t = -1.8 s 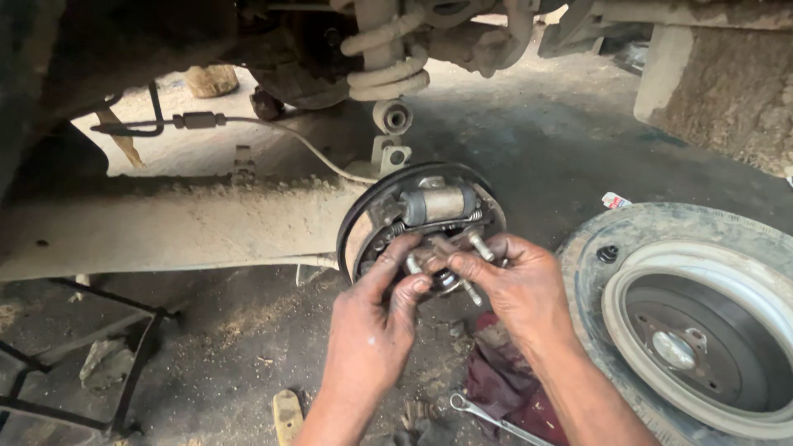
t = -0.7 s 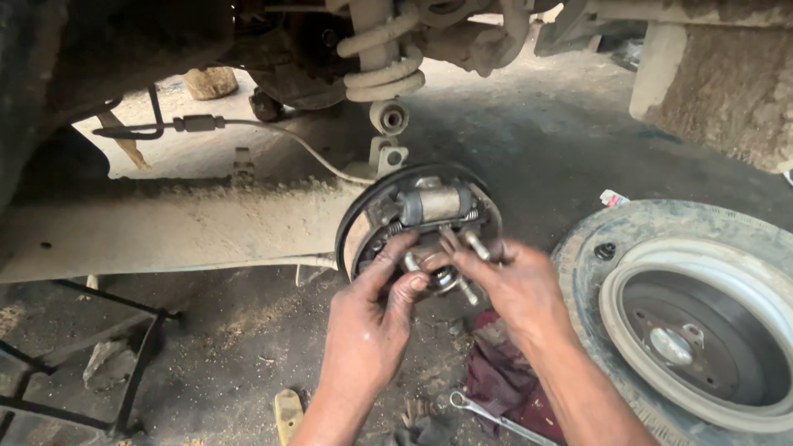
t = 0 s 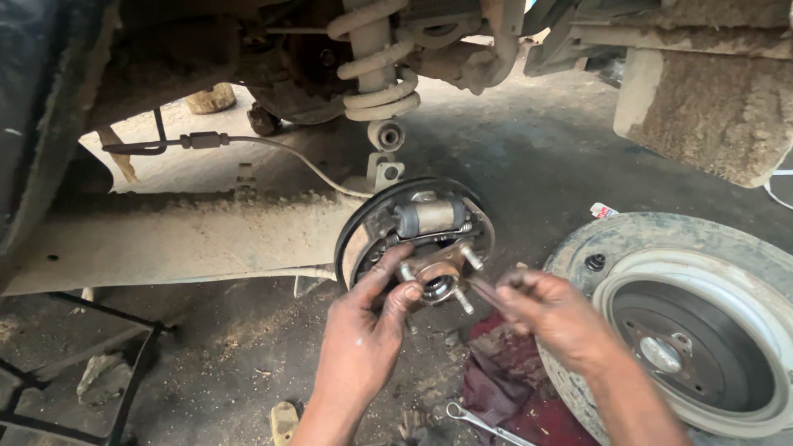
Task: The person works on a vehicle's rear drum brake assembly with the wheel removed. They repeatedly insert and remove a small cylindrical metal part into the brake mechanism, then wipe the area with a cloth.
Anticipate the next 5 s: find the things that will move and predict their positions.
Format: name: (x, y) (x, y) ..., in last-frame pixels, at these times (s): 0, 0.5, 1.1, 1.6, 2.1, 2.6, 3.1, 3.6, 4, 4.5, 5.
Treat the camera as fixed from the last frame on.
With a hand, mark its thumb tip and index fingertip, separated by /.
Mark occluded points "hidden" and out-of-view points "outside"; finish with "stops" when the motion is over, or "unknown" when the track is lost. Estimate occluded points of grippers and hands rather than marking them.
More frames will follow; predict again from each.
thin metal rod tool: (487, 291) (511, 264) (444, 304) (456, 303) (468, 299) (487, 298) (481, 300) (478, 301) (461, 308) (471, 300) (451, 309)
left hand: (417, 288)/(406, 249) (419, 315)/(406, 233) (393, 318)/(398, 241) (394, 322)/(403, 241) (402, 329)/(401, 237) (401, 331)/(398, 235) (399, 334)/(396, 237) (398, 336)/(395, 239) (406, 332)/(408, 235) (398, 337)/(403, 240) (396, 332)/(401, 237)
right hand: (496, 291)/(495, 297) (529, 278)/(515, 267) (426, 290)/(431, 278) (441, 277)/(449, 285) (456, 269)/(460, 282) (463, 267)/(469, 277) (454, 272)/(454, 279) (442, 277)/(445, 283) (441, 280)/(448, 287) (443, 280)/(446, 283) (431, 287)/(441, 286)

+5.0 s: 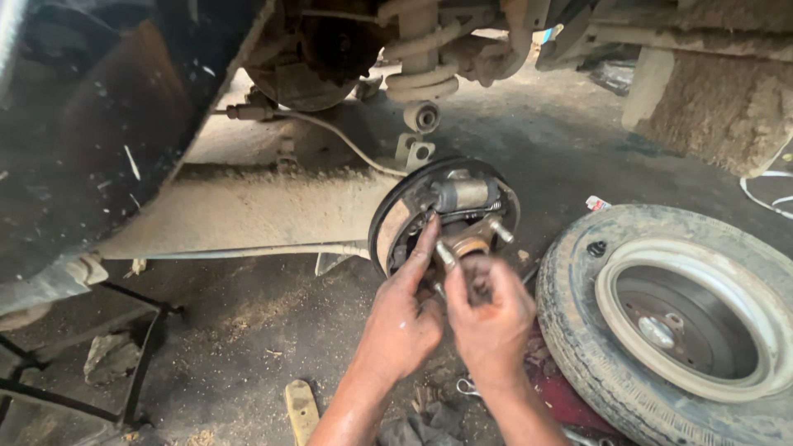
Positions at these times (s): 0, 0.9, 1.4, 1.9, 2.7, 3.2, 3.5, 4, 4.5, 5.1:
thin metal rod tool: (477, 285) (510, 275) (468, 288) (490, 285) (507, 280) (508, 273) (508, 278) (542, 255) (510, 253) (476, 243)
right hand: (458, 264)/(467, 264) (480, 253)/(484, 247) (456, 268)/(464, 258) (469, 254)/(473, 263) (479, 251)/(485, 257) (473, 254)/(480, 258) (475, 253)/(480, 260) (508, 253)/(511, 251) (488, 254)/(493, 250) (470, 249)/(491, 228)

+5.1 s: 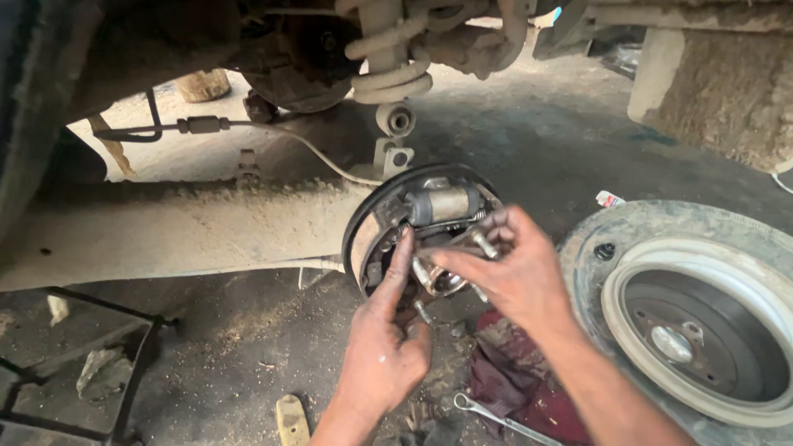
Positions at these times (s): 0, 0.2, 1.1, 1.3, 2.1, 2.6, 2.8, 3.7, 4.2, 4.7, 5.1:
thin metal rod tool: (456, 250) (457, 249) (464, 248) (476, 253) (481, 259) (447, 249) (489, 268) (472, 256) (485, 248) (480, 255) (491, 263)
left hand: (410, 327)/(404, 230) (406, 329)/(402, 231) (401, 325)/(400, 230) (399, 326)/(398, 230) (410, 317)/(402, 227) (411, 318)/(407, 225) (404, 320)/(404, 227) stops
right hand: (449, 258)/(473, 233) (448, 258)/(468, 235) (451, 260)/(468, 232) (457, 261)/(466, 238) (475, 264)/(479, 252) (448, 260)/(462, 248) (470, 266)/(468, 258) (454, 263)/(455, 253) (459, 254)/(473, 259) (464, 264)/(479, 267) (493, 253)/(489, 252)

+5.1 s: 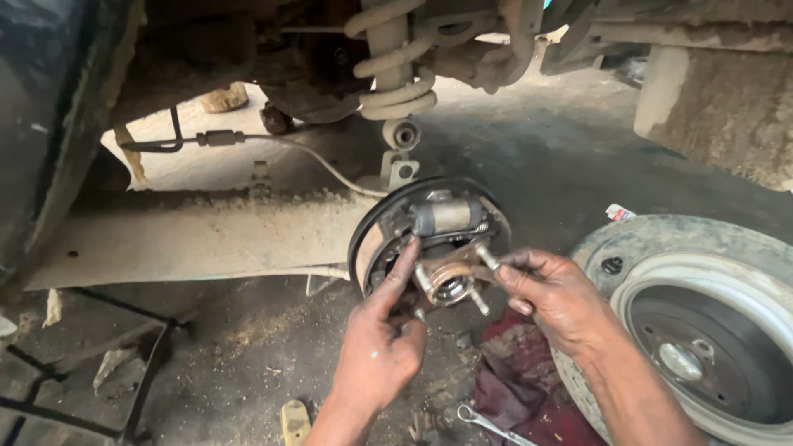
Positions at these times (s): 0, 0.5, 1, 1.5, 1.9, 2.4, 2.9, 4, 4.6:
thin metal rod tool: (501, 278) (476, 264) (488, 263) (469, 272) (459, 262) (451, 261) (469, 271) (479, 276) (481, 280)
left hand: (409, 328)/(413, 239) (415, 320)/(417, 236) (423, 319)/(419, 234) (451, 304)/(442, 259) (440, 273)/(436, 259) (438, 270)/(431, 260) (448, 272)/(432, 262) (410, 297)/(429, 263) (405, 298)/(429, 262)
right hand: (502, 268)/(499, 267) (454, 267)/(477, 250) (482, 275)/(493, 248) (477, 278)/(473, 272) (452, 269)/(463, 265) (452, 269)/(462, 273) (460, 274)/(459, 270) (479, 283)/(470, 263) (475, 292)/(454, 277)

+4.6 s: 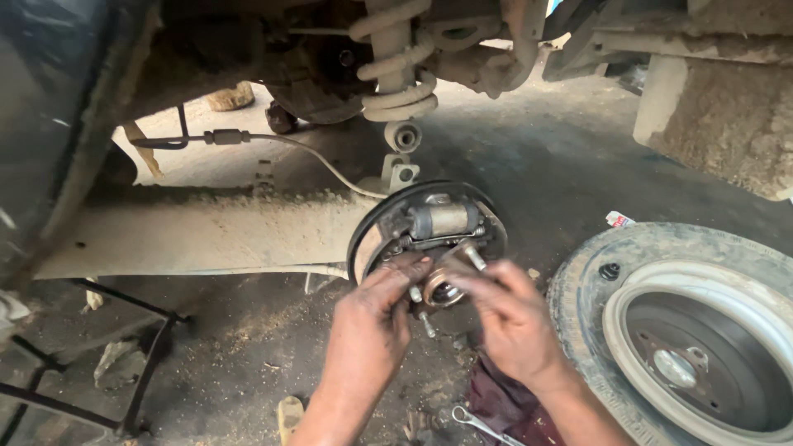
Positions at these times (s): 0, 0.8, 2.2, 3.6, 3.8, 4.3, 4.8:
thin metal rod tool: (477, 281) (473, 262) (439, 271) (470, 267) (434, 259) (462, 263) (440, 255)
left hand: (400, 298)/(425, 262) (442, 320)/(407, 266) (418, 314)/(404, 267) (415, 311)/(381, 241) (420, 309)/(376, 235) (412, 310)/(371, 235) (411, 307)/(374, 230)
right hand: (471, 294)/(450, 278) (479, 277)/(477, 266) (444, 270)/(484, 234) (453, 273)/(510, 219) (442, 271)/(505, 220) (451, 267)/(518, 211) (446, 271)/(509, 220)

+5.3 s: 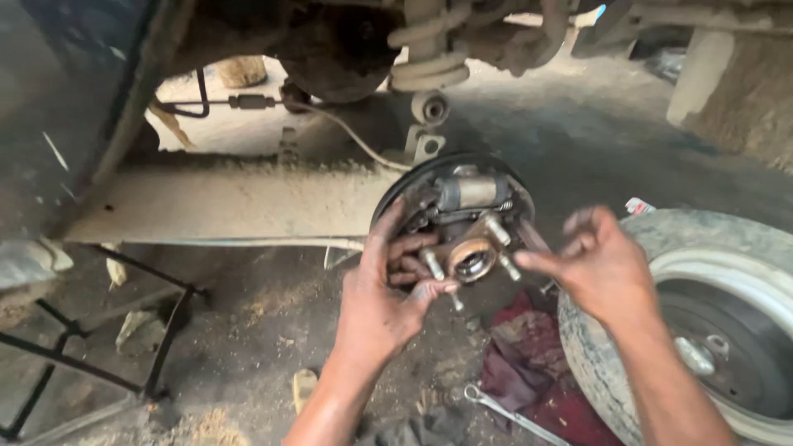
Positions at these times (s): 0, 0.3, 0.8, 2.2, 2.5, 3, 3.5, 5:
thin metal rod tool: (535, 240) (518, 259) (539, 254) (495, 251) (496, 247) (520, 248) (499, 251) (524, 251)
left hand: (444, 283)/(399, 205) (452, 293)/(414, 218) (451, 287)/(419, 220) (449, 285)/(413, 212) (449, 284)/(413, 210) (443, 285)/(406, 210) stops
right hand: (521, 262)/(567, 237) (528, 266)/(522, 254) (508, 252)/(509, 246) (476, 261)/(481, 258) (475, 255)/(482, 256) (486, 245)/(500, 253) (471, 253)/(482, 261) (494, 249)/(500, 248)

